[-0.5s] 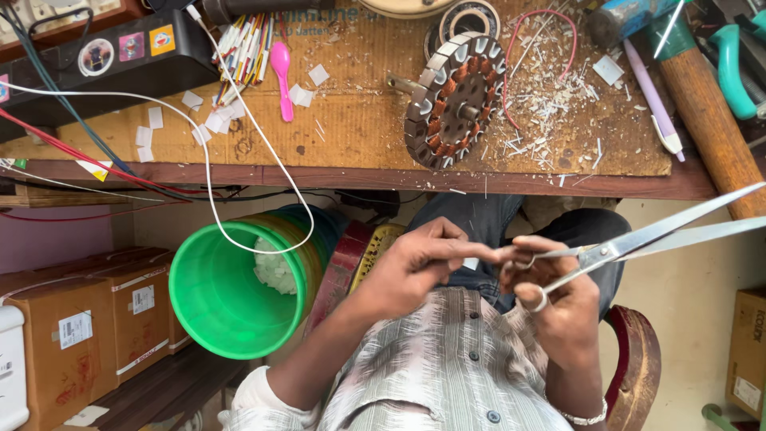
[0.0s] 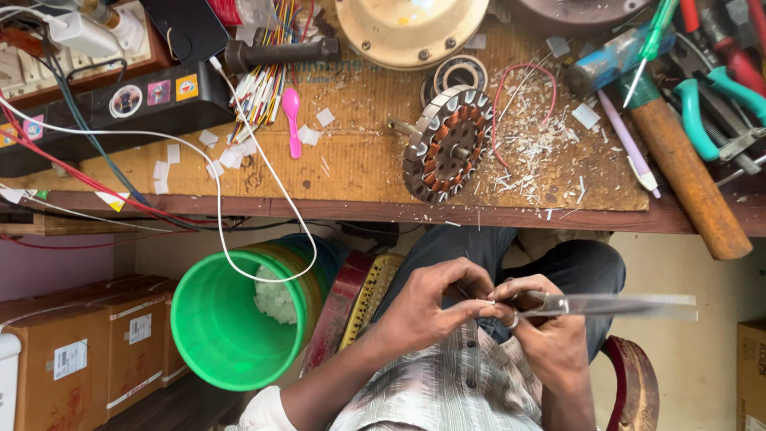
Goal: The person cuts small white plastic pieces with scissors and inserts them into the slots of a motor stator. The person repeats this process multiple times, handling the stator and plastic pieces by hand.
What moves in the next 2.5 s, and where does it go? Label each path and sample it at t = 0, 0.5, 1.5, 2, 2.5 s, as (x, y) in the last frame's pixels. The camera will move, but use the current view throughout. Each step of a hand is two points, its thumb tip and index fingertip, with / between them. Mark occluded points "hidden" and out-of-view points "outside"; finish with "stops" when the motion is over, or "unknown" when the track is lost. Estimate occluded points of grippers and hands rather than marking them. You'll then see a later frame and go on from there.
large metal scissors: (565, 304) (547, 258) (449, 295) (461, 299) (537, 251)
left hand: (487, 309)/(490, 289) (465, 270)/(471, 247) (437, 259)/(440, 254) (425, 257)/(431, 251) (424, 259)/(428, 251)
right hand: (496, 311)/(504, 293) (476, 297)/(476, 270) (466, 379)/(440, 344) (470, 378)/(460, 350) (496, 313)/(489, 287)

